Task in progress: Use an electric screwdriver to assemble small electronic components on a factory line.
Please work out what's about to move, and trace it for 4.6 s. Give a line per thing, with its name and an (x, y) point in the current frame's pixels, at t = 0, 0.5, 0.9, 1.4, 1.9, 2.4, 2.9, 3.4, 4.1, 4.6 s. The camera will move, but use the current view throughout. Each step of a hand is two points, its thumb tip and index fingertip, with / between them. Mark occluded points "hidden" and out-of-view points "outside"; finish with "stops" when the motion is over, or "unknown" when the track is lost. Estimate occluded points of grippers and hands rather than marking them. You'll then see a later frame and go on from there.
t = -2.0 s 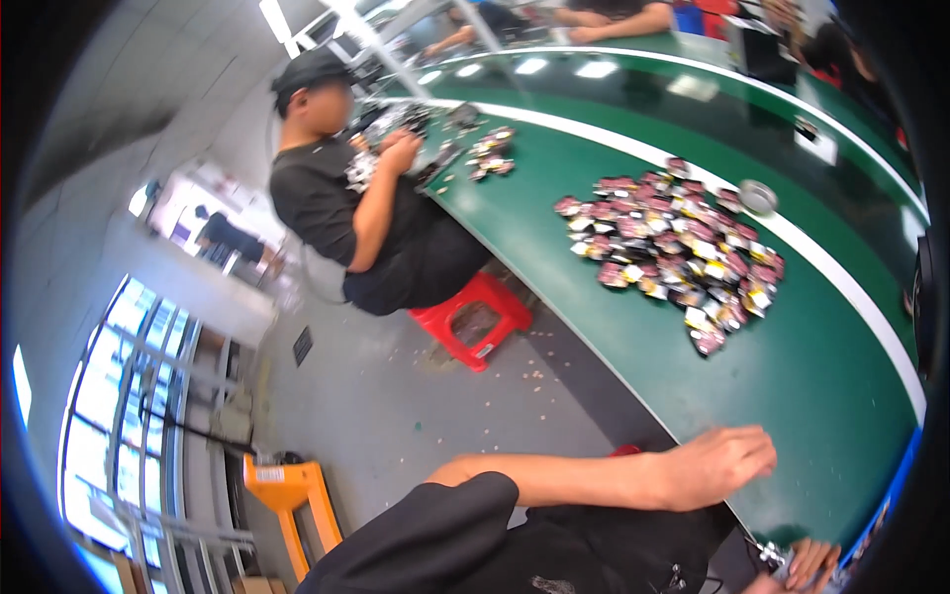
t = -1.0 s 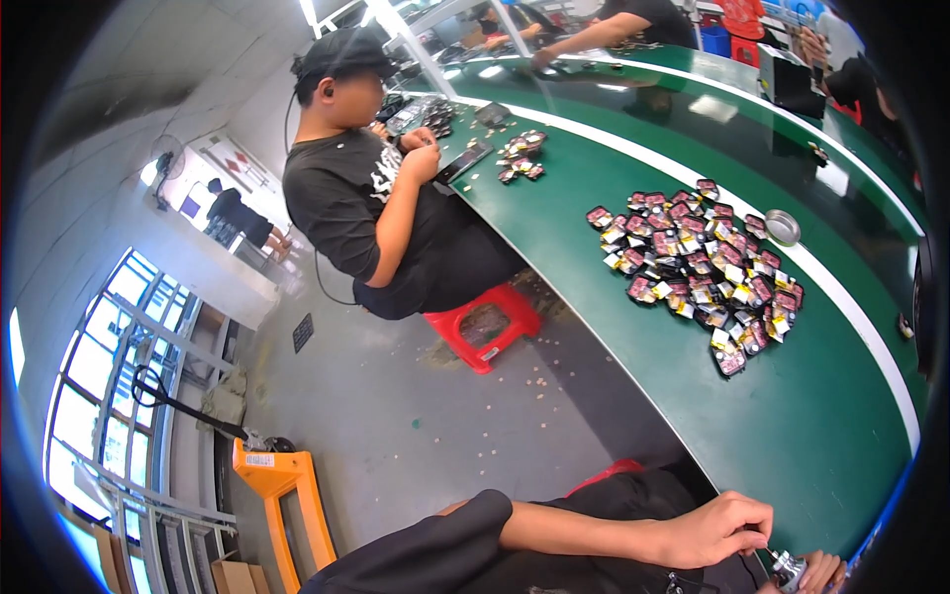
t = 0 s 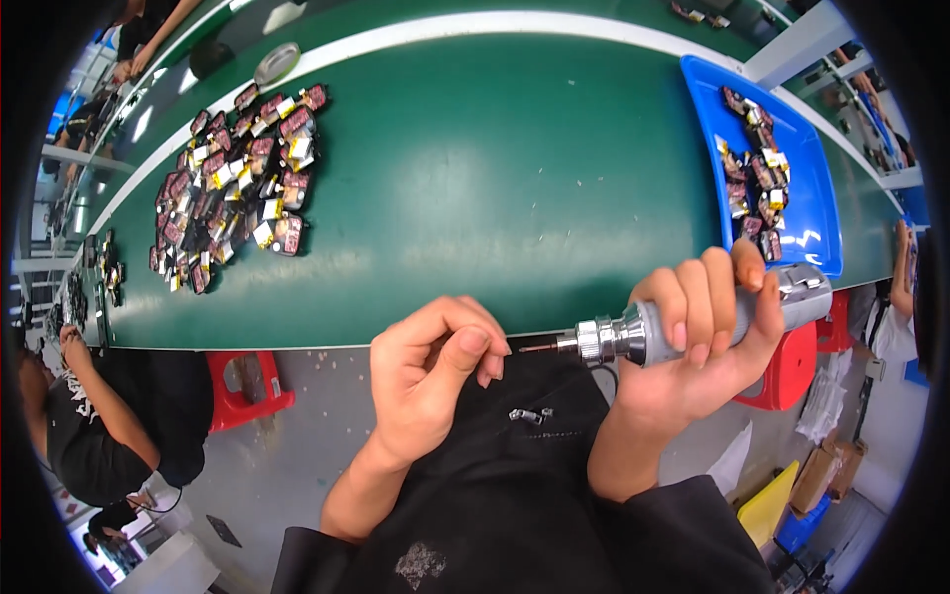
gray electric screwdriver: (698, 319) (682, 308) (698, 304) (688, 268) hidden hidden hidden (682, 297) (601, 340) (572, 354)
small black and red electronic module: outside outside outside outside (443, 36) (434, 169) (432, 297) (432, 287) (448, 279) (462, 272)
left hand: (487, 326)/(495, 346) (500, 327)/(507, 353) (545, 335)/(532, 339) (424, 32)/(416, 18) (467, 8)/outside (482, 43)/(471, 25) (443, 300)/(445, 251) (464, 279)/(468, 241) (464, 275)/(456, 240) (454, 302)/(466, 269)
right hand: (774, 273)/(759, 279) (763, 265)/(747, 269) (748, 263)/(736, 268) (698, 236)/(685, 245) (704, 238)/(691, 246) (709, 236)/(691, 243) (700, 234)/(688, 251) (664, 266)/(652, 276) (604, 292)/(591, 317) (520, 344)/(522, 346)

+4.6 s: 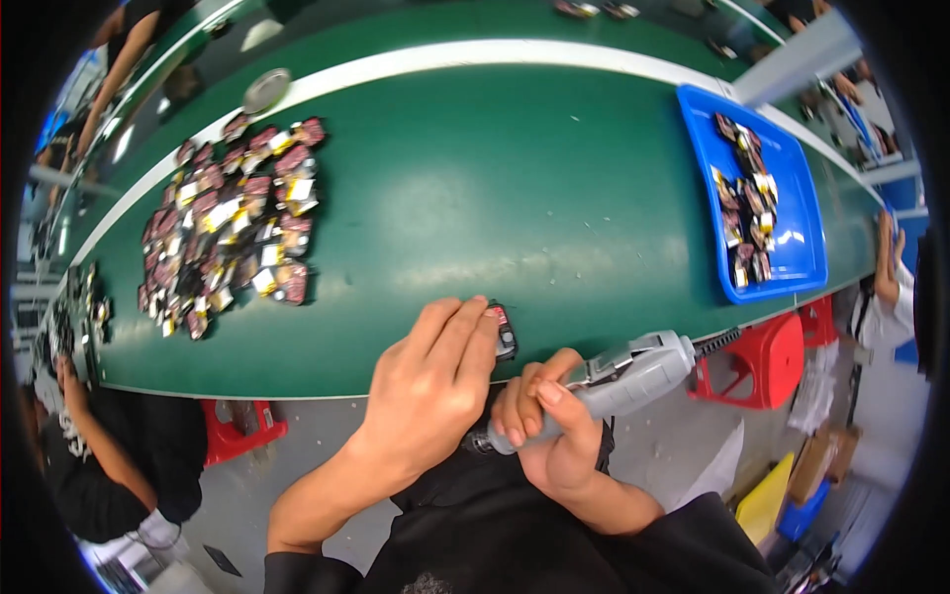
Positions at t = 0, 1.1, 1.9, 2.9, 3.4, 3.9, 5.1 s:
gray electric screwdriver: (594, 392) (675, 304) (691, 250) (637, 304) (640, 305) (654, 309) (672, 300)
small black and red electronic module: (499, 330) (509, 344) (511, 359) hidden hidden hidden hidden
left hand: (472, 346)/(486, 315) (477, 380)/(495, 341) (472, 384)/(490, 340) unknown
right hand: (545, 386)/(545, 387) (770, 257)/(697, 284) (537, 285)/(554, 283) (612, 278)/(591, 284) (612, 286)/(590, 292) (616, 293)/(600, 296) (634, 287)/(621, 309)

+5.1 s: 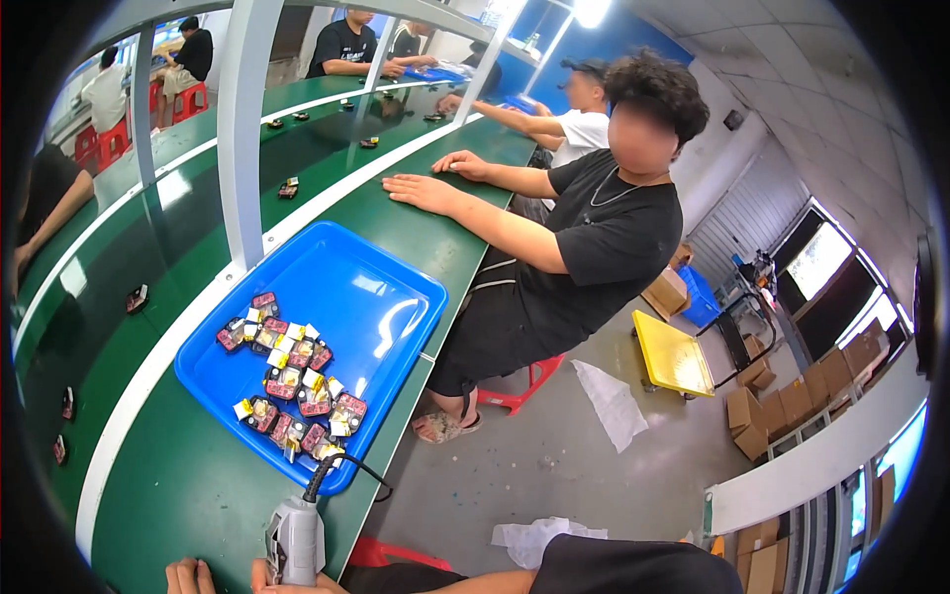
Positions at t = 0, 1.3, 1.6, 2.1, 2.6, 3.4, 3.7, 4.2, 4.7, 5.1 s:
gray electric screwdriver: (297, 552) (297, 567) (298, 577) (301, 572) (303, 571) (317, 568) (325, 559) (341, 532) (329, 530) (321, 534)
left hand: (207, 591)/(199, 565) outside outside outside outside outside outside outside unknown
right hand: (259, 589)/outside (263, 574)/(269, 587) (269, 581)/(272, 593) (267, 575)/(270, 586) (266, 577)/(268, 590) (276, 577)/(277, 587) (283, 566)/(283, 576) (332, 494)/(327, 509) (314, 496)/(313, 509) (304, 530)/(304, 538)

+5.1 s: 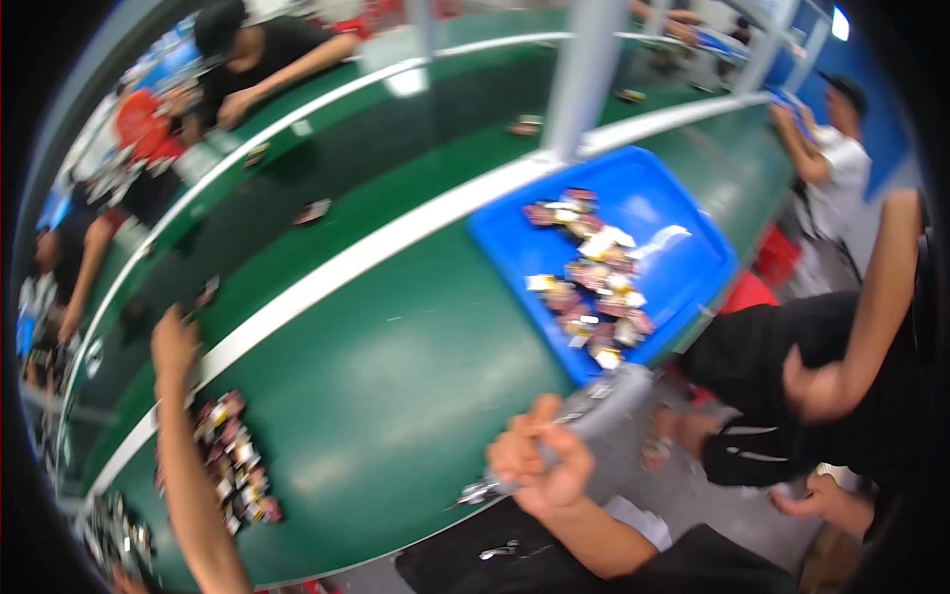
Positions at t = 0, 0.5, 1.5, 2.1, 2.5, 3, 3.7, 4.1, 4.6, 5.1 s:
gray electric screwdriver: (561, 434) (563, 438) (489, 521) (492, 512) (473, 481) (415, 504) (552, 455) (554, 446) (560, 440) (574, 438)
small black and red electronic module: (186, 315) (287, 468) (400, 518) (426, 515) (437, 512) (442, 511) (179, 570) hidden hidden hidden
left hand: (183, 329)/(172, 313) (315, 469)/(315, 428) (400, 522)/(395, 503) (417, 543)/(407, 517) (417, 537)/(409, 511) (419, 540)/(410, 515) (230, 518)/(206, 495) (250, 492)/(238, 465) (398, 449)/(405, 427) (409, 491)/(397, 493)
right hand: (545, 424)/(538, 431) (573, 412)/(561, 423) (464, 521)/(461, 522) (520, 496)/(495, 508) (500, 443)/(462, 471) (414, 493)/(413, 504) (569, 436)/(563, 437) (560, 419)/(548, 434) (563, 425)/(550, 438) (581, 402)/(577, 411)

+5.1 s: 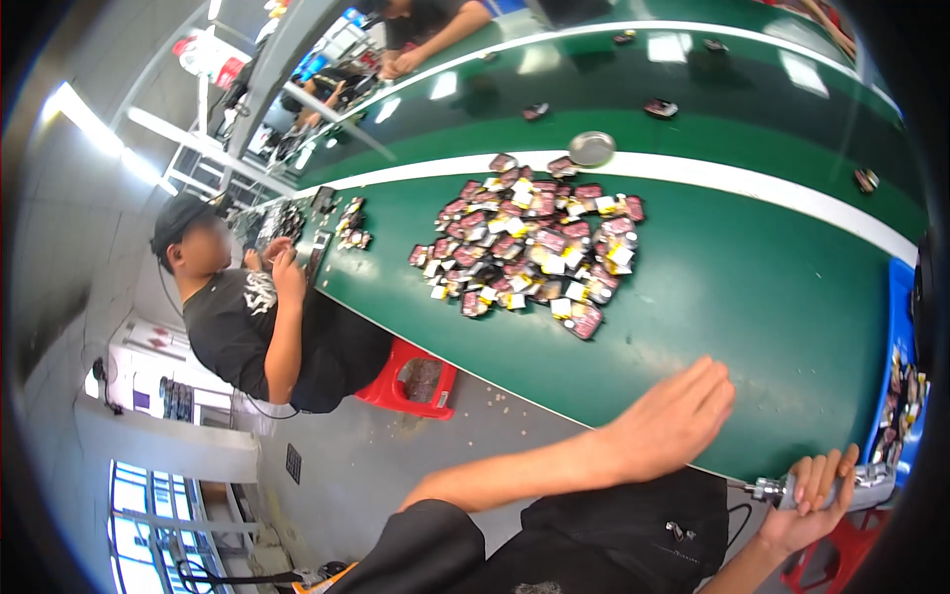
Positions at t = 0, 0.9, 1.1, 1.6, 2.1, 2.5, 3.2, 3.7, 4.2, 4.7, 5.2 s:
gray electric screwdriver: (824, 487) (833, 484) (825, 481) (835, 482) (828, 477) (835, 469) (824, 462) (819, 466) (779, 506) (774, 493) (827, 464)
small black and red electronic module: (536, 111) (536, 111) (536, 111) (536, 111) (536, 111) (536, 111) (484, 123) (700, 392) (708, 422) (719, 453) (718, 461)
left hand: (719, 409)/(720, 402) (724, 464)/(720, 462) (709, 471)/(711, 469) (716, 455)/(715, 455) (723, 471)/(730, 449) (607, 300)/(607, 300) (491, 124)/(474, 119) (663, 393)/(725, 362) (685, 427)/(714, 404) (693, 458)/(717, 432) (682, 467)/(715, 443)
right hand: (852, 465)/(844, 469) (864, 464)/(856, 468) (861, 459)/(848, 467) (877, 464)/(865, 464) (875, 458)/(865, 457) (874, 449)/(862, 451) (844, 453)/(835, 459) (842, 452)/(829, 457) (787, 498)/(777, 501) (756, 483)/(743, 486) (885, 444)/(852, 448)

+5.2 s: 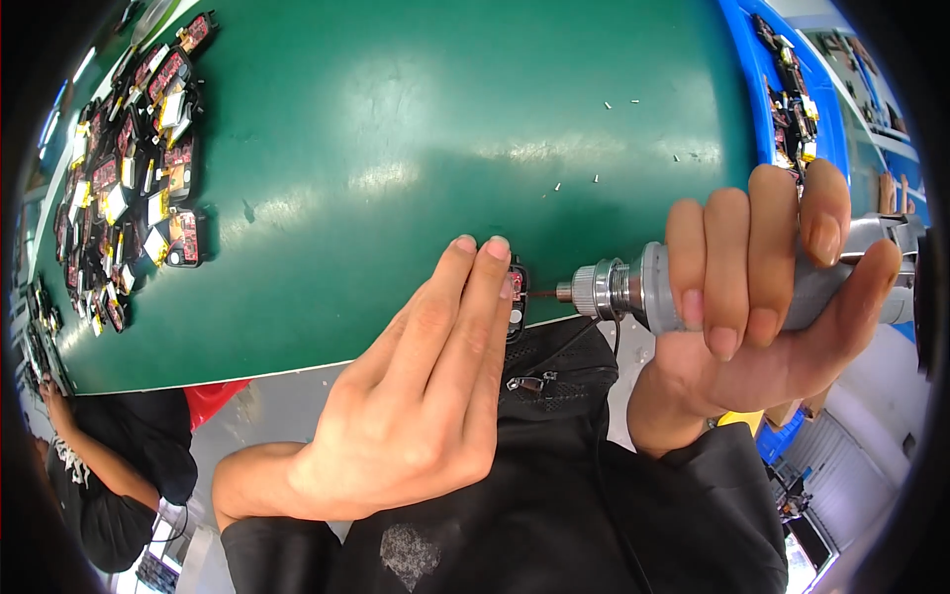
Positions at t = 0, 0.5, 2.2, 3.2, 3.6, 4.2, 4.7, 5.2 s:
gray electric screwdriver: (757, 282) (746, 258) (763, 290) (740, 273) (778, 309) (762, 305) (766, 304) (773, 310)
small black and red electronic module: (512, 298) (484, 281) hidden hidden hidden hidden hidden hidden
left hand: (456, 341)/(484, 287) (449, 338)/(481, 284) (519, 167)/(563, 132) (415, 257)/(425, 223) (497, 340)/(509, 328) (525, 349)/(535, 344) (529, 343)/(530, 341) (528, 339)/(529, 344)
right hand: (877, 251)/(821, 262) (889, 222)/(824, 225) (776, 261)/(752, 270) (765, 235)/(748, 247) (822, 273)/(800, 287) (805, 265)/(789, 277) (807, 271)/(788, 278) (825, 268)/(814, 278)

